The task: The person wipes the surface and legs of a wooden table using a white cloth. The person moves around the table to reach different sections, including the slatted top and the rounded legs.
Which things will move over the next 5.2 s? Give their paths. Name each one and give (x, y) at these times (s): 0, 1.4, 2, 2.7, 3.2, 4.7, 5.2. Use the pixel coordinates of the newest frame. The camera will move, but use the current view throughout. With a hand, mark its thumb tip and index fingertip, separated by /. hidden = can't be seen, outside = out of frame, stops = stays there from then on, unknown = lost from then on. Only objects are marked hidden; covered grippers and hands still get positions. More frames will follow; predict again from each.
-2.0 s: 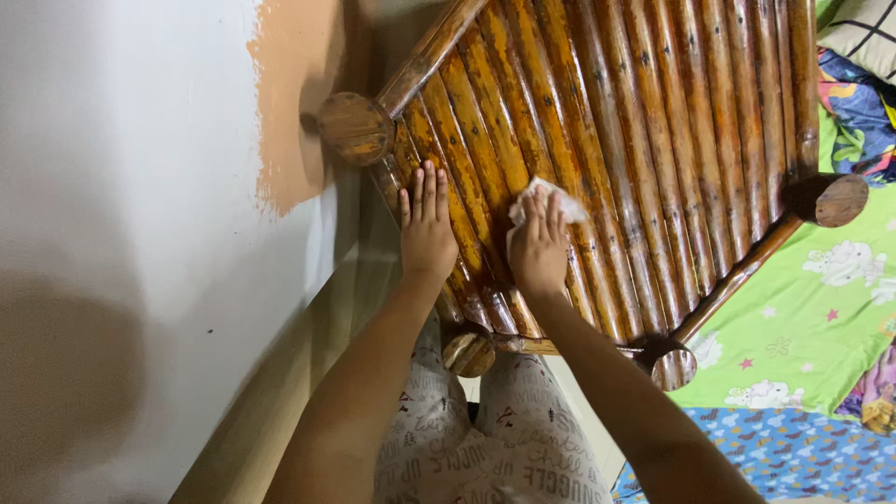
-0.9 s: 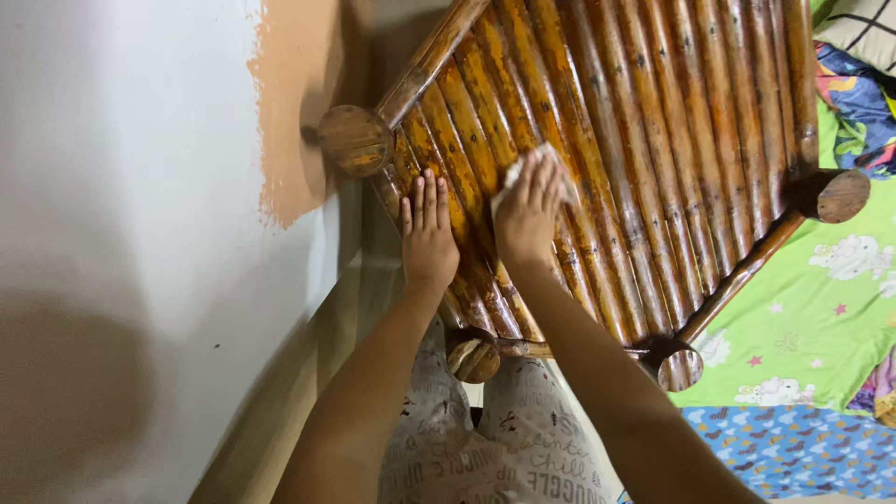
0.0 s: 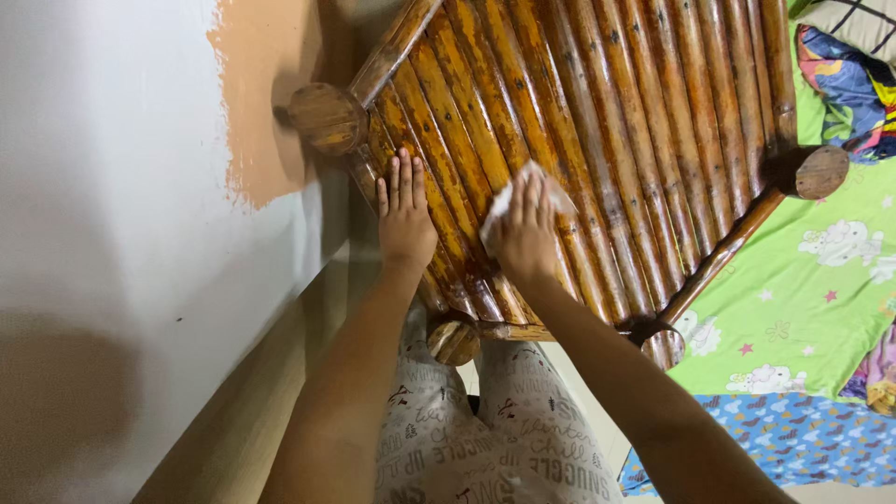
white cloth: (525, 204) (532, 258) (484, 265) (484, 288) (506, 292) (559, 295) (527, 234)
left hand: (411, 214)/(414, 157) (418, 242)/(420, 195) (420, 247)/(421, 198) (420, 245)/(423, 199) (423, 241)/(421, 195) (484, 244)/(476, 202) (487, 245)/(478, 203)
right hand: (499, 213)/(524, 178) (538, 281)/(509, 255) (492, 297)/(462, 273) (497, 320)/(461, 302) (518, 323)/(486, 306) (540, 312)/(552, 275) (506, 252)/(525, 210)

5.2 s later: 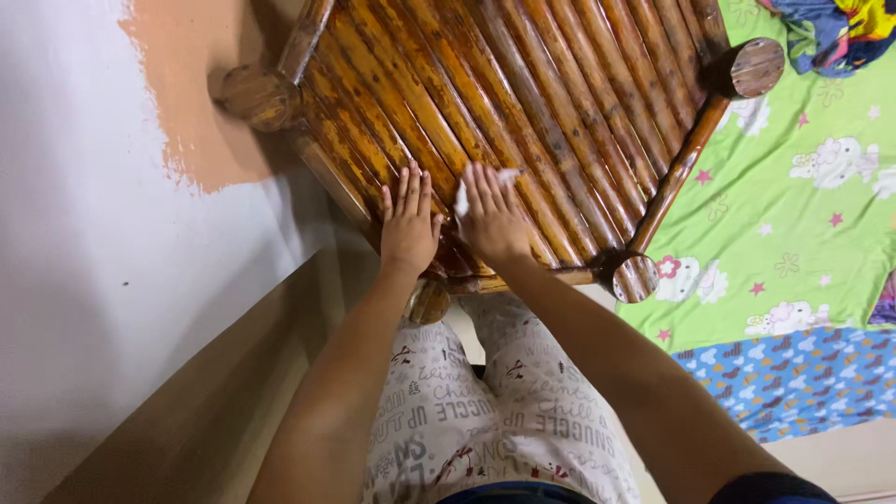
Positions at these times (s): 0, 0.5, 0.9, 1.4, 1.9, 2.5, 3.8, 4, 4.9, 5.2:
white cloth: (480, 192) (519, 224) (506, 193) (506, 179) (564, 265) (509, 208) (481, 119) (467, 79) (451, 31) (480, 97)
left hand: (443, 211)/(425, 170) (444, 213)/(427, 172) (446, 210)/(427, 170) (443, 210)/(426, 172) (442, 201)/(425, 163) (445, 200)/(423, 161) (437, 185)/(408, 149) (434, 179)/(405, 142) (422, 164)/(393, 127) (423, 162)/(392, 120)
right hand: (464, 214)/(473, 168) (498, 234)/(515, 196) (488, 200)/(517, 160) (485, 174)/(514, 139) (547, 265)/(579, 236) (487, 231)/(499, 188) (455, 126)/(481, 78) (439, 95)/(457, 39) (441, 65)/(417, 21) (460, 119)/(457, 87)

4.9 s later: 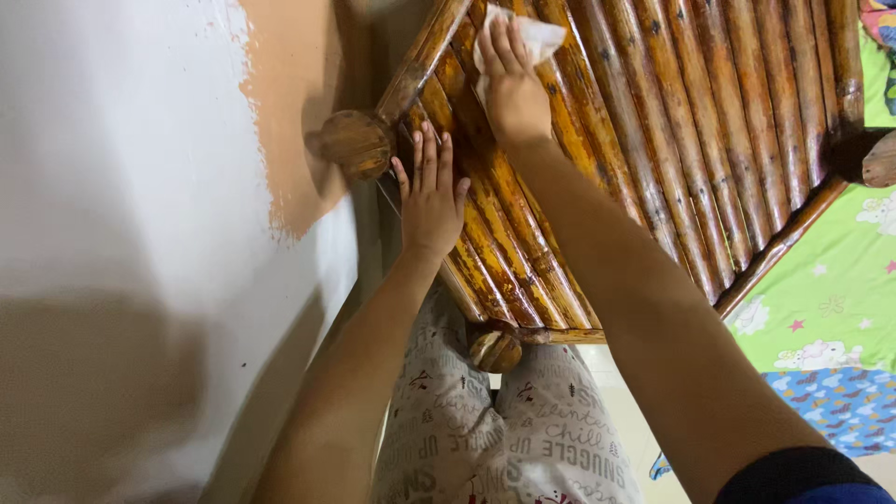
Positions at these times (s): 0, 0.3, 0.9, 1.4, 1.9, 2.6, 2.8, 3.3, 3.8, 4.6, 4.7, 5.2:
white cloth: (518, 42) (538, 115) (509, 30) (522, 15) (472, 124) (466, 166) (485, 135) (529, 63) (523, 153) (518, 28) (490, 52) outside
left hand: (467, 176)/(444, 134) (469, 174)/(445, 129) (460, 171)/(438, 127) (463, 171)/(442, 124) (440, 166)/(437, 118) (442, 171)/(427, 125) (447, 167)/(438, 124) (464, 171)/(461, 127) (526, 173)/(521, 126) (468, 151)/(465, 118) (462, 161)/(456, 122) (453, 178)/(443, 134)
right hand: (501, 75)/(485, 28) (513, 135)/(516, 102) (469, 59)/(480, 7) (495, 27)/outside (454, 167)/(442, 119) (456, 206)/(442, 160) (504, 168)/(483, 131) (531, 72)/(538, 38) (527, 153)/(541, 134) (537, 42)/(525, 15) (501, 92)/(480, 63) outside

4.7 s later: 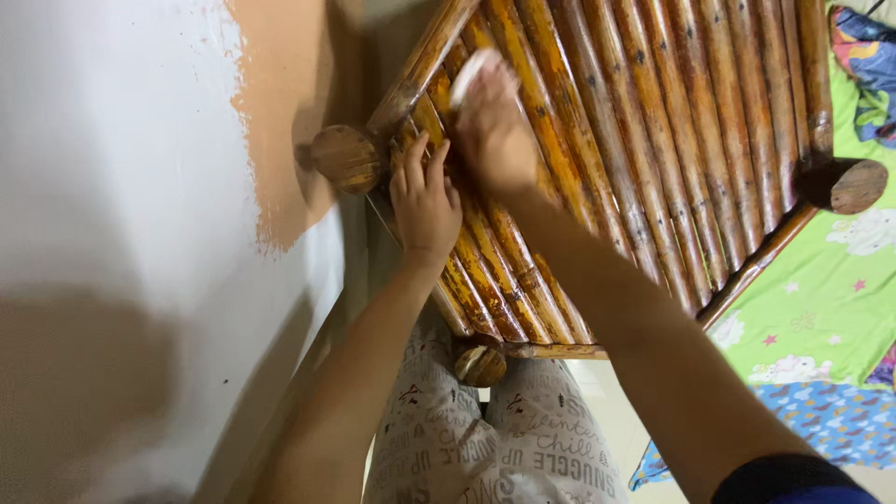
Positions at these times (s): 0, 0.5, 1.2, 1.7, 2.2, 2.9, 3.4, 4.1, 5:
white cloth: (479, 76) (508, 7) (424, 103) (424, 140) (467, 234) (452, 166) (455, 169) (477, 238) (466, 224)
left hand: (447, 181)/(443, 143) (436, 196)/(428, 153) (412, 208)/(409, 155) (403, 200)/(397, 159) (411, 216)/(414, 168) (417, 215)/(414, 175) (422, 219)/(415, 181) (428, 223)/(413, 183) (440, 229)/(409, 190)
right hand: (488, 115)/(468, 85) (500, 15)/outside (434, 127)/(426, 112) (450, 179)/(422, 154) (481, 259)/(461, 242) (461, 183)/(438, 179) (467, 177)/(445, 174) (481, 253)/(467, 244) (487, 234)/(470, 230)

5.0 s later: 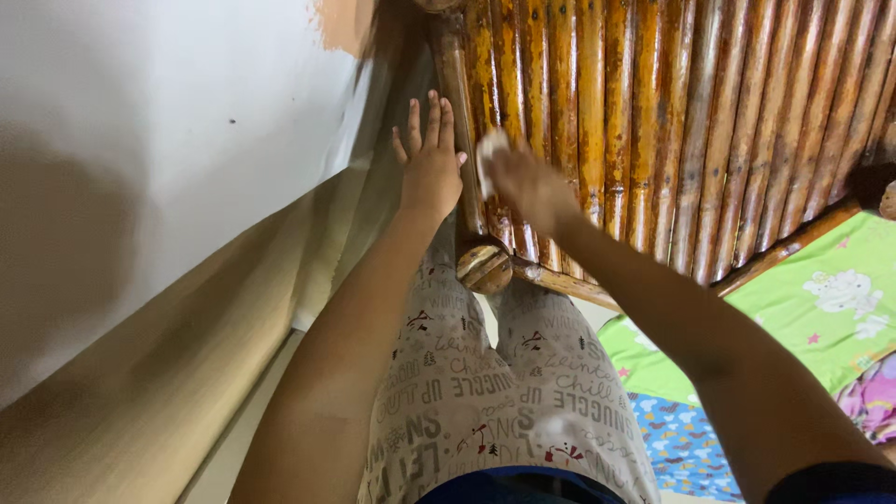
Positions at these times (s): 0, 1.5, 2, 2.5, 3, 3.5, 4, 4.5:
white cloth: (491, 157) (506, 211) (531, 241) (523, 90) (538, 213) (514, 181) (516, 203) (531, 216)
left hand: (464, 154)/(445, 100) (473, 158)/(468, 102) (474, 168)/(465, 110) stops
right hand: (510, 173)/(493, 166) (504, 239)/(494, 218) (527, 257)/(523, 242) (526, 107)/(513, 97) (533, 225)/(525, 219) (521, 196)/(507, 188) (525, 222)/(509, 216) (532, 231)/(520, 218)

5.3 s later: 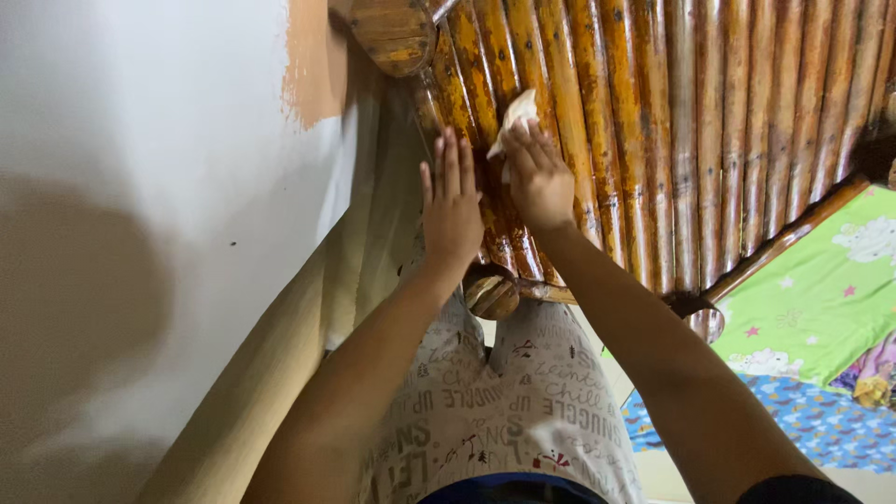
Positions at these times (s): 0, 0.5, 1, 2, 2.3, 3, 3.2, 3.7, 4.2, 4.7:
white cloth: (517, 122) (489, 13) outside (524, 58) (511, 4) (562, 133) (561, 101) (544, 225) (570, 267) (565, 203)
left hand: (478, 187)/(462, 136) (436, 104)/(441, 29) (462, 118)/(435, 25) (464, 124)/(458, 34) (461, 118)/(460, 27) (448, 127)/(481, 58) (509, 163)/(506, 116) (518, 180)/(512, 132) (525, 188)/(521, 135) (519, 189)/(515, 134)
right hand: (514, 142)/(508, 132) (498, 59)/(482, 31) (484, 25)/outside (521, 100)/(523, 76) (544, 30)/outside (602, 152)/(571, 122) (580, 141)/(572, 99) (563, 253)/(550, 230) (570, 313)/(571, 279) (563, 246)/(567, 212)

